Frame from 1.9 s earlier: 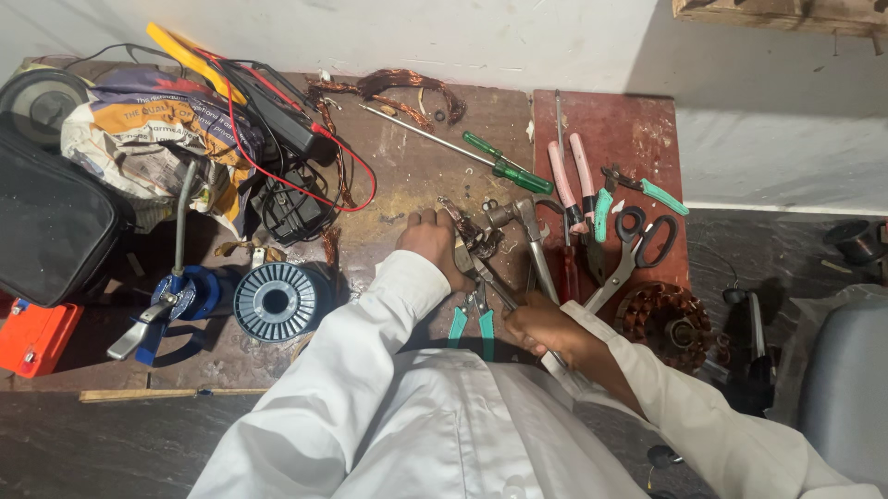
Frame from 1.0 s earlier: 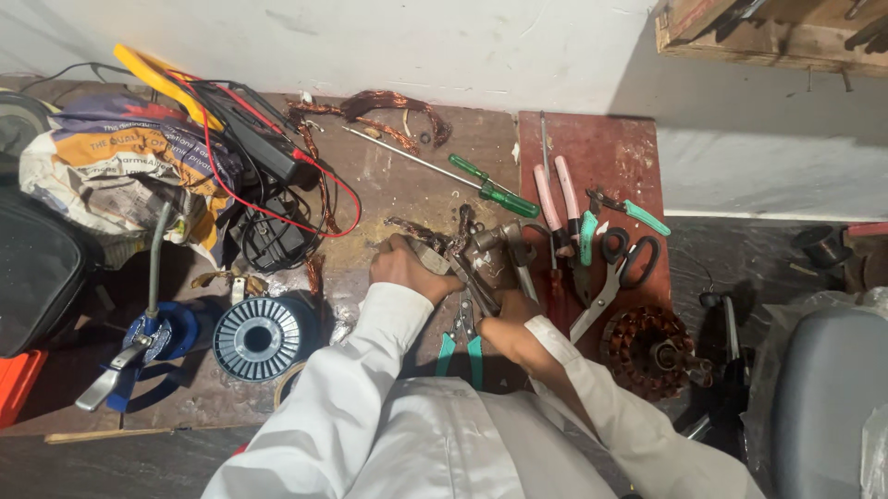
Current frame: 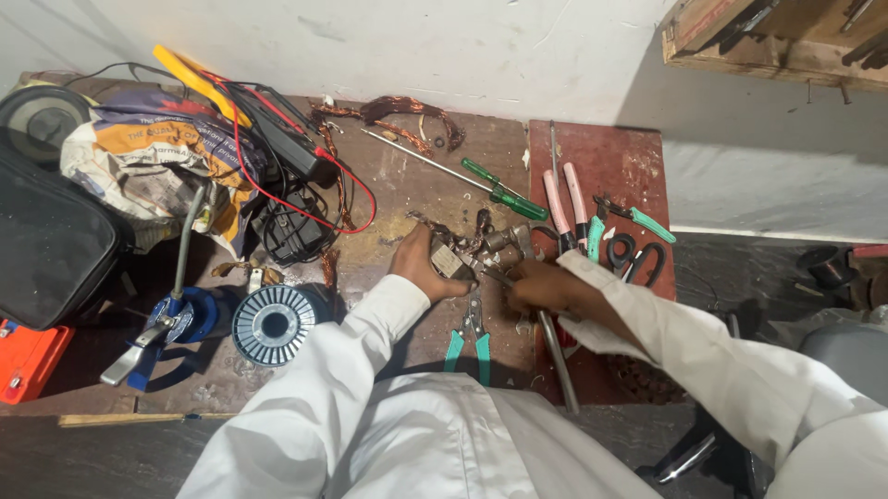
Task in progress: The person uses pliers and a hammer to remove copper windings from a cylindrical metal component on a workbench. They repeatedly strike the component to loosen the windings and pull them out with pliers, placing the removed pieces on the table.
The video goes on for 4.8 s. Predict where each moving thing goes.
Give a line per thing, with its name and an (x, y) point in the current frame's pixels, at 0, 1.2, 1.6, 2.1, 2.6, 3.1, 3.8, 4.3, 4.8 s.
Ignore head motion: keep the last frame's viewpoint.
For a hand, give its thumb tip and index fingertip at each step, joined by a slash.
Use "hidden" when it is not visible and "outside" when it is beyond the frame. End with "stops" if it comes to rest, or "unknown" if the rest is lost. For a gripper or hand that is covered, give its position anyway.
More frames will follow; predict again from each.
metal motor stator with copper windings: (448, 258) (452, 257) (448, 259) (443, 256) (445, 248) (448, 255) (442, 255) (405, 263) (408, 275)
bare steel pliers: (501, 279) (495, 291) (494, 289) (487, 284) (484, 276) (492, 283) (487, 273) (496, 292) (462, 261)
twisted dark copper winding bundle: hidden hidden hidden hidden (484, 232) (498, 235) (490, 232) (491, 246) (413, 198)
left hand: (466, 284)/(435, 242) (475, 282)/(433, 233) (464, 289)/(429, 236) (469, 275)/(420, 232) (473, 263)/(425, 229) (463, 287)/(428, 225) (469, 267)/(417, 246) (439, 274)/(379, 242) (436, 300)/(381, 247)
right hand: (520, 308)/(519, 307) (498, 321)/(485, 313) (499, 320)/(500, 315) (499, 316)/(494, 311) (480, 306)/(476, 294) (501, 330)/(487, 321) (482, 296)/(479, 282) (507, 342)/(490, 316) (469, 279)/(454, 264)

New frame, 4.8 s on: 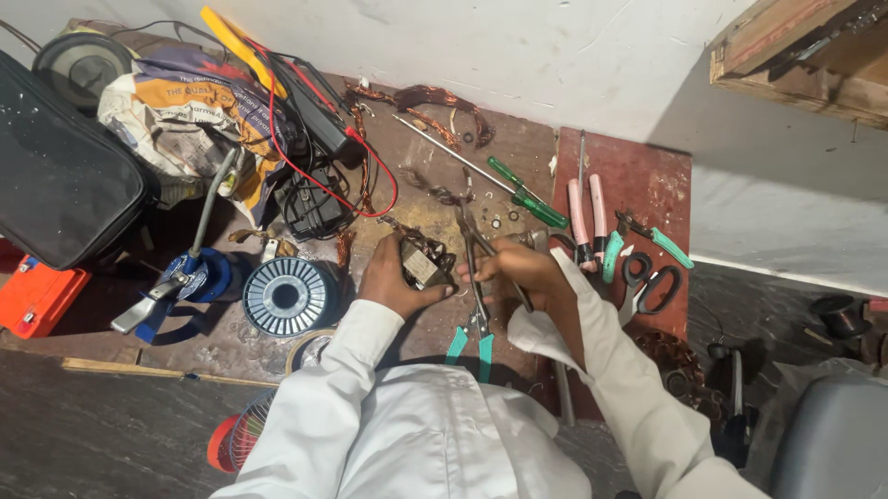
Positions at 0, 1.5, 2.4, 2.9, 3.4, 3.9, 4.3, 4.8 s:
metal motor stator with copper windings: (423, 263) (444, 281) (450, 280) (427, 275) (420, 267) (417, 261) (431, 233) (443, 222)
bare steel pliers: (479, 256) (485, 303) (491, 304) (471, 297) (464, 292) (468, 295) (484, 281) (476, 282)
left hand: (448, 292)/(399, 232) (463, 317)/(432, 245) (463, 316)/(435, 242) (443, 304)/(397, 237) (442, 291)/(395, 248) (438, 282)/(393, 241) (430, 247)/(399, 210) (448, 232)/(425, 193)
right hand: (483, 276)/(470, 260) (497, 354)/(482, 339) (535, 352)/(526, 331) (502, 325)/(497, 296) (484, 325)/(475, 311) (471, 326)/(464, 305) (485, 292)/(485, 283) (476, 304)/(459, 286)

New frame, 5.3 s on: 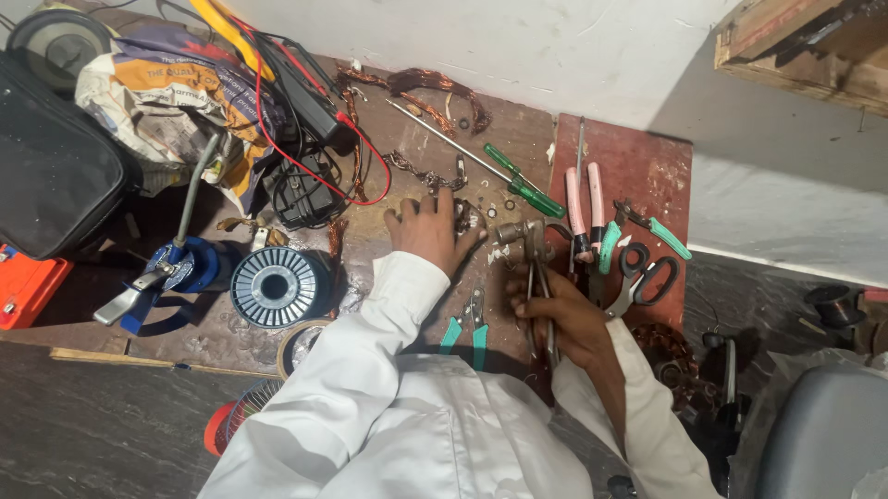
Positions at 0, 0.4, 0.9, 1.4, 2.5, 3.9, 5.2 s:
metal motor stator with copper windings: (455, 222) (457, 231) (449, 231) (450, 231) (445, 229) (446, 236) (444, 263)
bare steel pliers: (537, 274) (505, 263) (512, 262) (506, 250) (500, 240) (501, 294) (497, 322)
left hand: (475, 234)/(442, 197) (468, 240)/(464, 223) (471, 271)/(416, 201) (471, 267)/(422, 202) (457, 267)/(417, 205) (430, 204)/(402, 231) (418, 271)/(419, 253)
right hand: (521, 310)/(515, 271) (508, 299)/(497, 277) (537, 299)/(513, 275) (541, 273)/(536, 273) (535, 261)/(506, 260) (509, 347)/(485, 313) (503, 363)/(482, 327)

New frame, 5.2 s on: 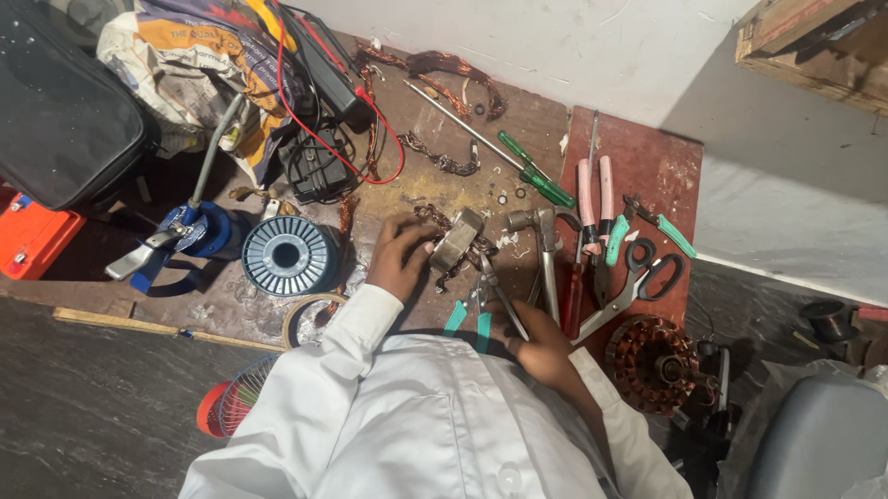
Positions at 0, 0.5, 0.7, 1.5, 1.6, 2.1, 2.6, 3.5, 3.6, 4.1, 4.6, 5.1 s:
metal motor stator with copper windings: (457, 241) (457, 242) (465, 243) (469, 251) (471, 252) (469, 248) (470, 245) (474, 243) (475, 243) (453, 222) (459, 226) (465, 236)
bare steel pliers: (505, 302) (503, 299) (496, 288) (508, 291) (512, 294) (510, 292) (524, 294) (516, 294) (516, 297) (513, 268) (512, 286) (506, 280)
left hand: (430, 247)/(432, 229) (431, 251)/(426, 242) (432, 255)/(436, 242) (450, 261)/(456, 249) (455, 258)/(448, 243) (482, 286)/(442, 223) (488, 271)/(442, 233) (489, 278)/(441, 215) (492, 278)/(447, 212) (481, 233)/(439, 259) (460, 237)/(418, 228) (471, 283)/(458, 205)
right hand: (510, 343)/(490, 307) (513, 352)/(488, 316) (512, 327)/(480, 293) (519, 294)/(493, 297) (519, 303)/(501, 293) (521, 306)/(510, 291) (534, 296)/(529, 276) (542, 296)/(479, 298) (542, 303)/(486, 294) (548, 285)/(514, 279) (517, 333)/(492, 307) (518, 317)/(507, 290)

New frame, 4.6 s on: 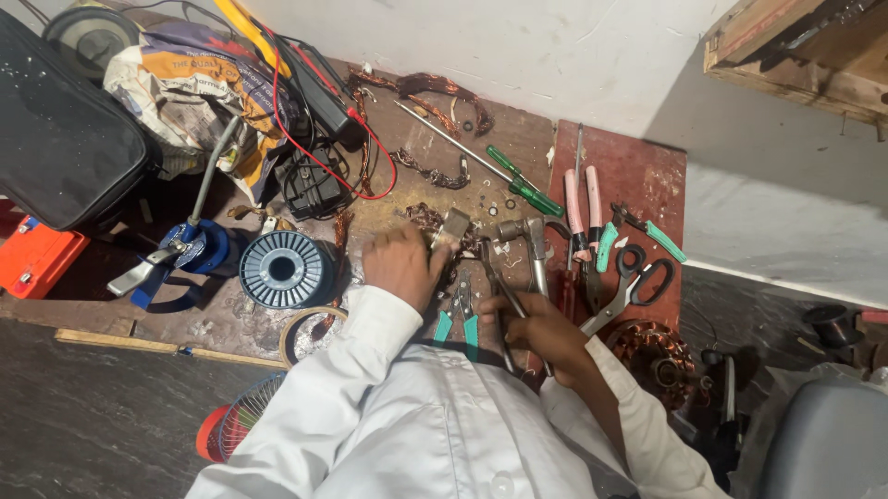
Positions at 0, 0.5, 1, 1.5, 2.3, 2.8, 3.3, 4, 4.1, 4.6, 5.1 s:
metal motor stator with copper windings: (448, 234) (455, 244) (450, 245) (452, 246) (446, 251) (445, 254) (447, 249) (446, 249) (443, 246) (426, 241) (440, 239)
bare steel pliers: (501, 291) (496, 286) (484, 293) (477, 277) (481, 288) (482, 284) (482, 284) (481, 292) (478, 292) (457, 282) (473, 278)
left hand: (449, 245)/(408, 238) (462, 290)/(447, 215) (447, 282)/(443, 214) (455, 282)/(441, 217) (459, 280)/(428, 215) (454, 289)/(433, 227) (456, 286)/(430, 212) (460, 282)/(429, 220) (458, 281)/(426, 217) (440, 274)/(410, 218) (458, 278)/(420, 213)
right hand: (507, 337)/(483, 312) (509, 322)/(498, 297) (489, 332)/(478, 319) (486, 303)/(485, 296) (486, 317)/(472, 296) (488, 302)/(477, 297) (487, 323)/(508, 305) (490, 337)/(484, 325) (486, 340)/(476, 327) (473, 311)/(460, 302) (484, 318)/(481, 305)

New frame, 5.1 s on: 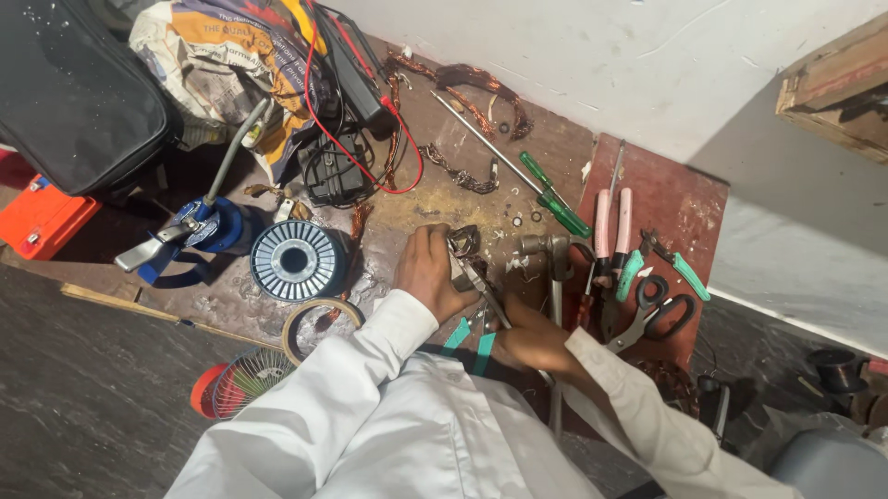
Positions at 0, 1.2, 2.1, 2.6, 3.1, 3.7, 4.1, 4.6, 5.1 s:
metal motor stator with copper windings: (462, 254) (463, 246) (456, 258) (457, 258) (466, 234) (475, 229) (477, 233) (480, 238) (472, 235)
bare steel pliers: (490, 297) (515, 298) (494, 307) (501, 306) (515, 283) (519, 269) (523, 280) (514, 296) (509, 289)
left hand: (474, 296)/(444, 225) (481, 287)/(436, 199) (472, 288)/(445, 233) (476, 284)/(441, 243) (491, 255)/(450, 217) (492, 260)/(470, 216) (484, 264)/(454, 206) (487, 277)/(470, 209) (485, 257)/(453, 198)
right hand: (496, 341)/(493, 326) (533, 340)/(546, 301) (523, 361)/(490, 355) (520, 335)/(497, 344) (530, 320)/(525, 295) (534, 302)/(531, 292) (531, 308)/(549, 307) (534, 346)/(534, 343) (516, 330)/(509, 323)

